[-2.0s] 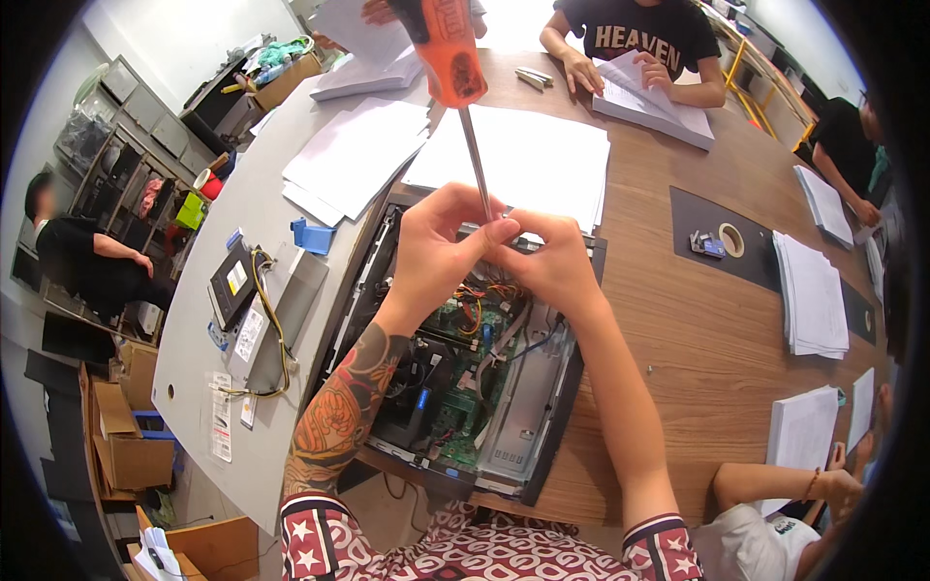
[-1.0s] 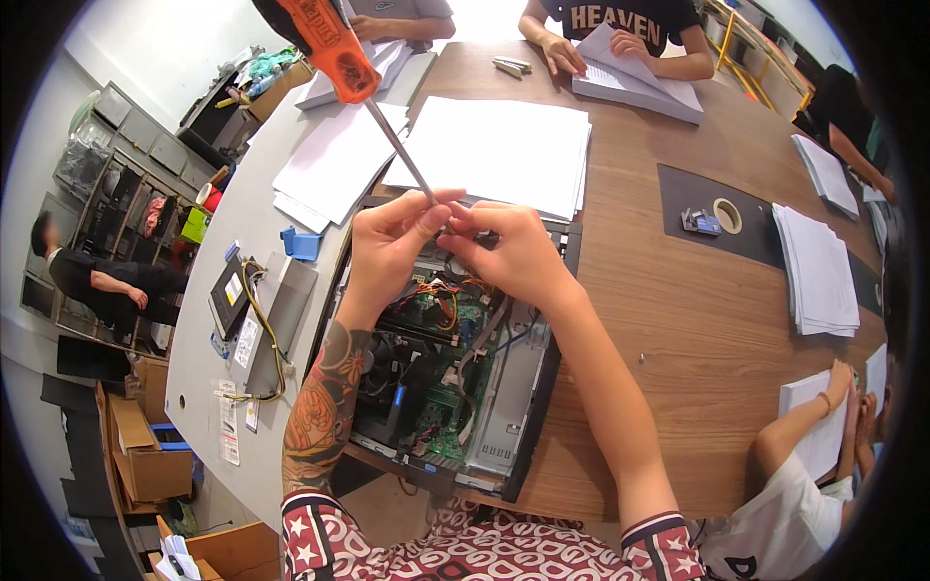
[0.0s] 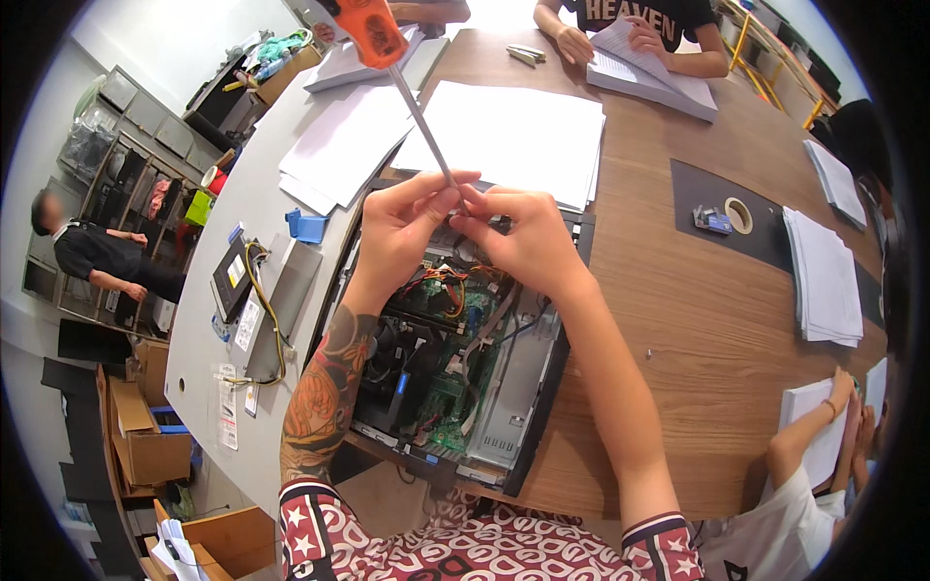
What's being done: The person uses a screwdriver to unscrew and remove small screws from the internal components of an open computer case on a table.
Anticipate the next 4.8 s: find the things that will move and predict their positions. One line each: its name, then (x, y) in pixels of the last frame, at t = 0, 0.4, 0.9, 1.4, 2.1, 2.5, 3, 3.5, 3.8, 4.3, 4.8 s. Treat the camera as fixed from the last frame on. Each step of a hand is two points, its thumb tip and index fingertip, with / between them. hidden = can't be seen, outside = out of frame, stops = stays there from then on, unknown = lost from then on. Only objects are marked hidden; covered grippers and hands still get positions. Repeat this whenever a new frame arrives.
orange and black screwdriver: (389, 64) (403, 53) (424, 44) (450, 72) (427, 40) (417, 48) (442, 32) (464, 46) (444, 35) (462, 58) (521, 66)
left hand: (456, 194)/(471, 175) (458, 196)/(466, 180) (468, 190)/(477, 180) (490, 210)/(472, 205) (459, 181)/(475, 177) (466, 193)/(460, 189) (472, 189)/(467, 189) (490, 203)/(491, 186) (463, 190)/(473, 175) (472, 197)/(479, 184) (486, 206)/(495, 188)
right hand: (460, 221)/(460, 203) (459, 222)/(459, 209) (457, 221)/(468, 207) (463, 231)/(470, 211) (469, 220)/(474, 203) (469, 227)/(461, 210) (472, 218)/(464, 210) (474, 219)/(476, 203) (472, 218)/(472, 211) (474, 221)/(472, 215) (480, 227)/(491, 210)

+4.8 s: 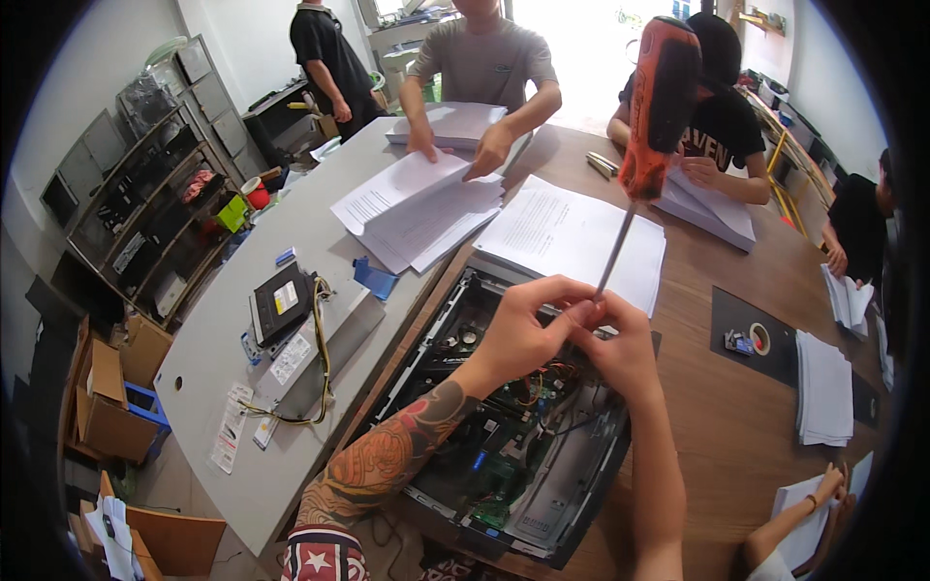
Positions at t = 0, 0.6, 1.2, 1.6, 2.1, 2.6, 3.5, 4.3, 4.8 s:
orange and black screwdriver: (638, 195) (591, 179) (629, 182) (646, 218) (620, 200) (623, 191) stops
left hand: (587, 311)/(596, 297) (584, 303)/(588, 285) (587, 304)/(607, 273) (586, 319)/(595, 303) (588, 313)/(587, 303) (584, 308)/(592, 298) (588, 318)/(590, 304) (586, 324)/(581, 310) (591, 319)/(588, 292)

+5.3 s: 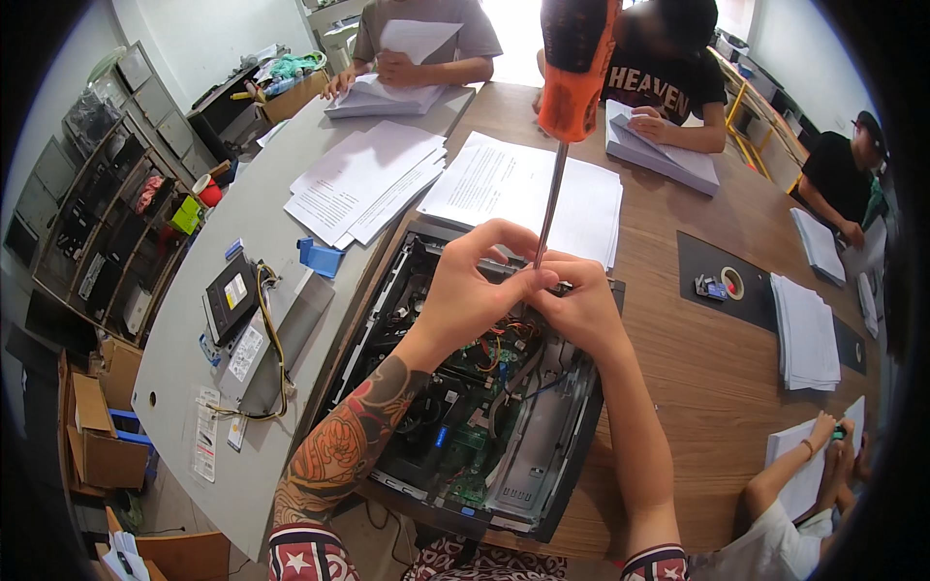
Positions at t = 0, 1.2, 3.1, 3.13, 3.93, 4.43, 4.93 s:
orange and black screwdriver: (565, 135) (529, 120) (543, 182) (541, 185) (532, 13) (521, 169) (571, 217)
left hand: (545, 275)/(540, 250) (540, 268)/(546, 257) (540, 284)/(511, 279) (555, 287)/(527, 280) (548, 285)/(555, 270) (536, 288)/(540, 253) (561, 291)/(569, 259)
right hand: (519, 285)/(520, 277) (511, 297)/(515, 278) outside outside outside outside/(483, 0) outside/(573, 17)

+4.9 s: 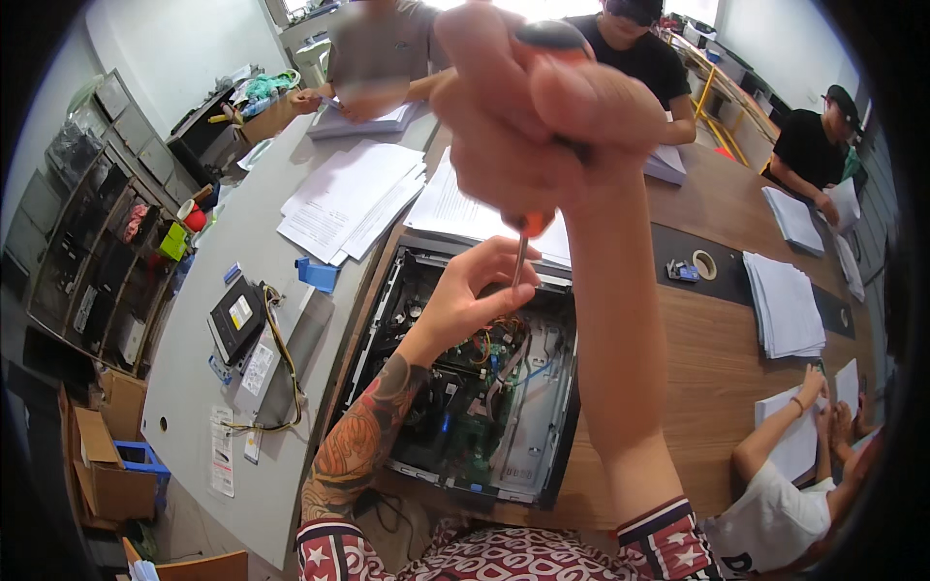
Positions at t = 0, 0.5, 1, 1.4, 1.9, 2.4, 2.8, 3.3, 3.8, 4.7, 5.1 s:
orange and black screwdriver: (527, 228) (502, 214) (505, 226) (498, 235) (510, 195) (465, 186) (458, 177) (485, 169) (500, 172) (485, 179) (503, 163)
left hand: (531, 287)/(536, 259) (521, 292)/(527, 259) (525, 291)/(530, 258) (518, 295)/(527, 264) (504, 279)/(513, 276) (491, 272)/(505, 258) (494, 270)/(506, 255) (497, 275)/(503, 249) (502, 277)/(508, 254) stops
right hand: (475, 49)/(508, 110) (443, 62)/(462, 103) (441, 101)/(461, 112) (397, 95)/(418, 120) (479, 114)/(534, 15) (497, 270)/(488, 236) (490, 264)/(482, 242) (497, 254)/(492, 246) (502, 256)/(494, 243) (493, 256)/(499, 250) (504, 251)/(493, 244)

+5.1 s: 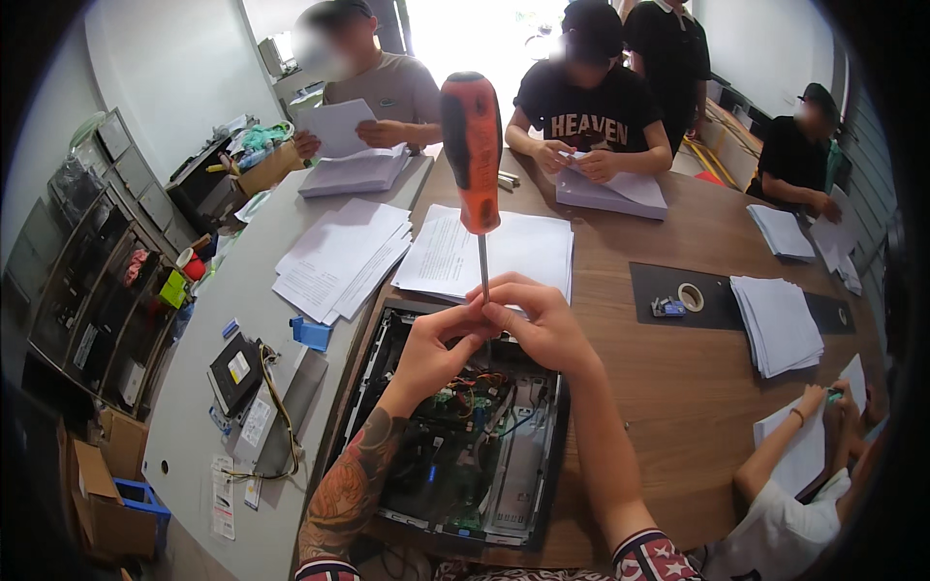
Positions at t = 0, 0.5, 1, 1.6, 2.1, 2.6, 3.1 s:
orange and black screwdriver: (481, 225) (481, 226) (475, 216) (508, 236) (451, 229) (479, 216) (500, 221)

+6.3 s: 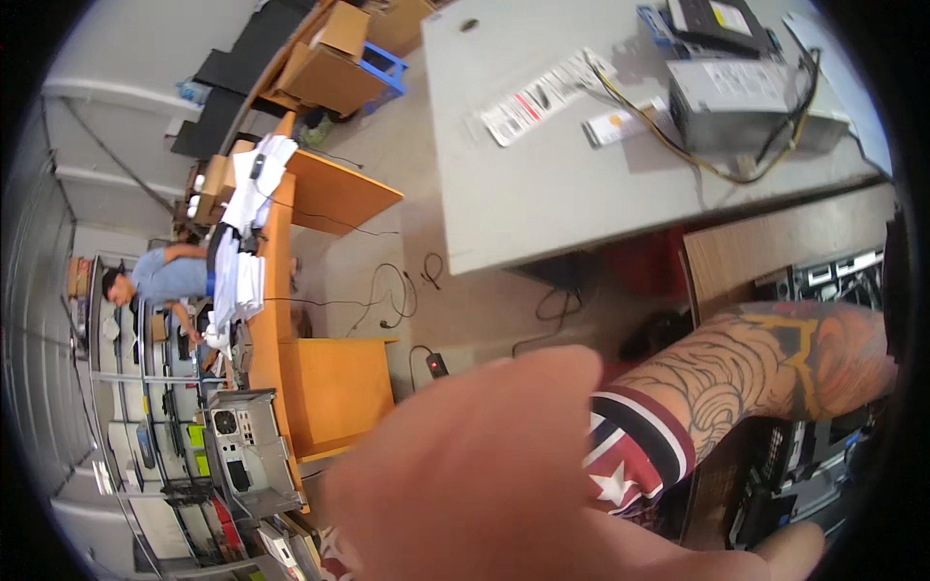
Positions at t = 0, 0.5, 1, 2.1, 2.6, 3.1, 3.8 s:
right hand: (489, 433)/(506, 420) (582, 484)/(611, 481) (788, 461)/(827, 463) unknown

